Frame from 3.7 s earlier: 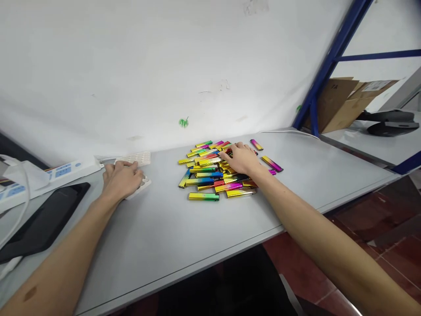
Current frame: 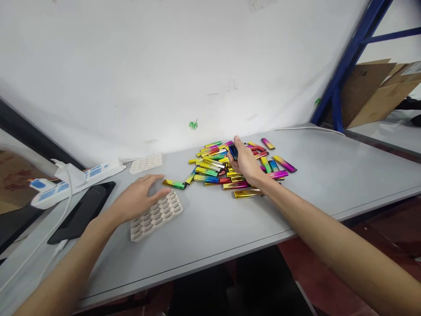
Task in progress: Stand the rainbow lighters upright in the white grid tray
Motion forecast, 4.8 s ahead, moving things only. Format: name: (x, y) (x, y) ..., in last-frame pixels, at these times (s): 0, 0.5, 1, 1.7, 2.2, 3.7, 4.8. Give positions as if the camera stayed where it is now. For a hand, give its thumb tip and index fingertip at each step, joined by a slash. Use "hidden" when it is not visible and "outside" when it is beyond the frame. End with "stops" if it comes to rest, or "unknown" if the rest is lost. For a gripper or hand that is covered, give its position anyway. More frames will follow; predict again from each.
white grid tray: (157, 215) (149, 218) (211, 202) (206, 204) (206, 210) stops
blue and gold lighter: hidden (234, 151) (214, 165) (185, 186) (182, 194) stops
blue and gold lighter: hidden hidden hidden hidden (214, 181) (225, 164) (197, 188)
left hand: (169, 189)/(165, 177) (149, 236)/(154, 204) (215, 217)/(210, 188) (199, 224)/(193, 201) (196, 230)/(188, 204) (192, 229)/(186, 198) (166, 191)/(173, 184)

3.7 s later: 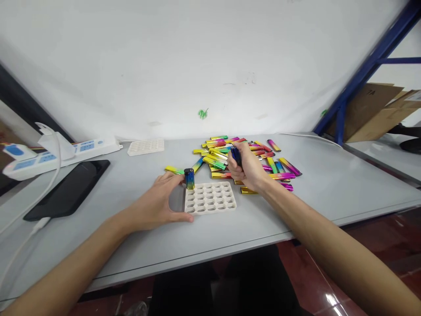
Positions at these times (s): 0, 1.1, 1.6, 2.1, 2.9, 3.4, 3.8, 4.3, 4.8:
blue and gold lighter: (236, 157) (201, 180) stops
green and gold lighter: (174, 170) (177, 173) (175, 176) (201, 162) (228, 161) (231, 159) (231, 159) (216, 173) (211, 183)
blue and gold lighter: (198, 164) (198, 164) (198, 164) (195, 164) (190, 164) (185, 167) (177, 155) (175, 151) (183, 152)
left hand: (196, 219)/(189, 188) (168, 178)/(175, 172) (170, 176)/(174, 175) (190, 160)/(194, 163) (192, 167)/(186, 170) (184, 171)/(183, 169) (181, 160)/(182, 154) (180, 156)/(183, 149) (181, 155)/(182, 149)
right hand: (231, 141)/(238, 164) (199, 183)/(209, 176) (206, 167)/(208, 176) (206, 165)/(206, 161) (224, 145)/(229, 168) (226, 144)/(230, 168) (229, 144)/(227, 165) (211, 165)/(217, 170) (206, 175)/(209, 176)

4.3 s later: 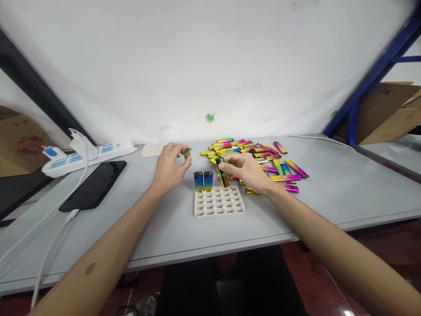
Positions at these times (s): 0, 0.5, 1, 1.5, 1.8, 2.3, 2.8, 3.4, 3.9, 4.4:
green and gold lighter: (222, 173) (217, 182) stops
blue and gold lighter: (185, 153) (191, 154) (204, 156) (212, 160) (241, 155) (237, 152) (244, 154) (234, 162) (220, 175) (219, 175)
left hand: (189, 157)/(192, 150) (190, 157)/(190, 151) (202, 161)/(197, 158) (204, 162)/(203, 157) (198, 161)/(198, 156) (198, 162)/(198, 159) (199, 164)/(200, 161) (217, 182)/(215, 170) (216, 187)/(205, 184) (214, 187)/(204, 184)
right hand: (218, 165)/(223, 170) (213, 175)/(215, 176) (219, 163)/(218, 153) (220, 161)/(222, 160) (237, 142)/(241, 150) (232, 144)/(237, 153) (243, 138)/(245, 159) (231, 145)/(230, 162) (218, 169)/(224, 175) (218, 174)/(219, 171)

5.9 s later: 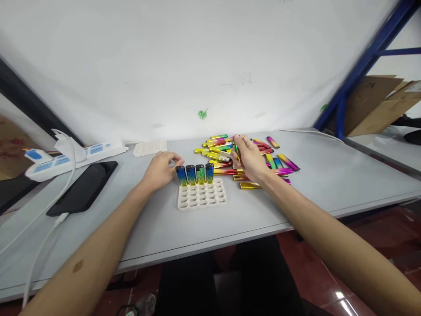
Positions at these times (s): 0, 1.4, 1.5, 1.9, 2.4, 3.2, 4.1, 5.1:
green and gold lighter: (237, 153) (237, 151) (234, 152) (219, 166) (218, 172) stops
silver and gold lighter: (251, 185) (251, 185) (251, 185) (251, 185) (251, 185) (256, 184) (236, 159) (238, 154)
left hand: (182, 162)/(182, 165) (183, 167)/(185, 169) (182, 168)/(185, 169) (181, 169)/(185, 169) (181, 169)/(185, 168) (180, 171)/(187, 168) stops
right hand: (234, 132)/(234, 145) (233, 137)/(229, 151) (232, 136)/(226, 151) (216, 159)/(220, 160) (215, 176)/(223, 168) (262, 188)/(264, 184) (231, 144)/(231, 163) (232, 145)/(238, 155)

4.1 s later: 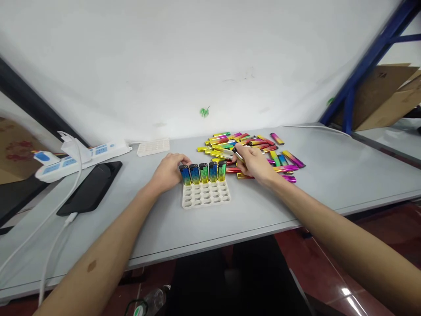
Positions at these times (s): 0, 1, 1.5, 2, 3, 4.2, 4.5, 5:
silver and gold lighter: (239, 157) (242, 152) (248, 153) (248, 154) (192, 176) (185, 179) stops
magenta and gold lighter: hidden hidden hidden hidden hidden hidden (283, 179) (250, 143)
right hand: (235, 141)/(234, 160) (236, 143)/(241, 152) (246, 140)/(249, 158) (246, 139)/(248, 159) (186, 187)/(192, 178) (265, 163)/(269, 169) (288, 184)/(288, 180) (248, 135)/(249, 148)

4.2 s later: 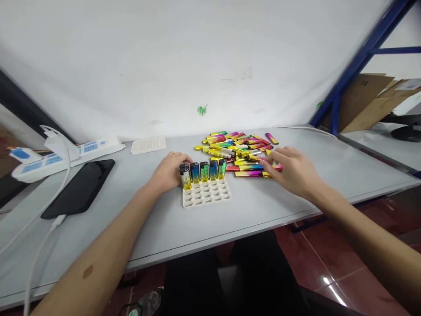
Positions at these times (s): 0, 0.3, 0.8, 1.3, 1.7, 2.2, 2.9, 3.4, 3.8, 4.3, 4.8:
magenta and gold lighter: hidden (279, 177) (249, 142) (246, 148) (244, 153) (244, 157) (248, 157) (241, 161) (199, 174) stops
right hand: (264, 162)/(267, 167) (284, 181)/(284, 178) (248, 134)/(248, 147) unknown

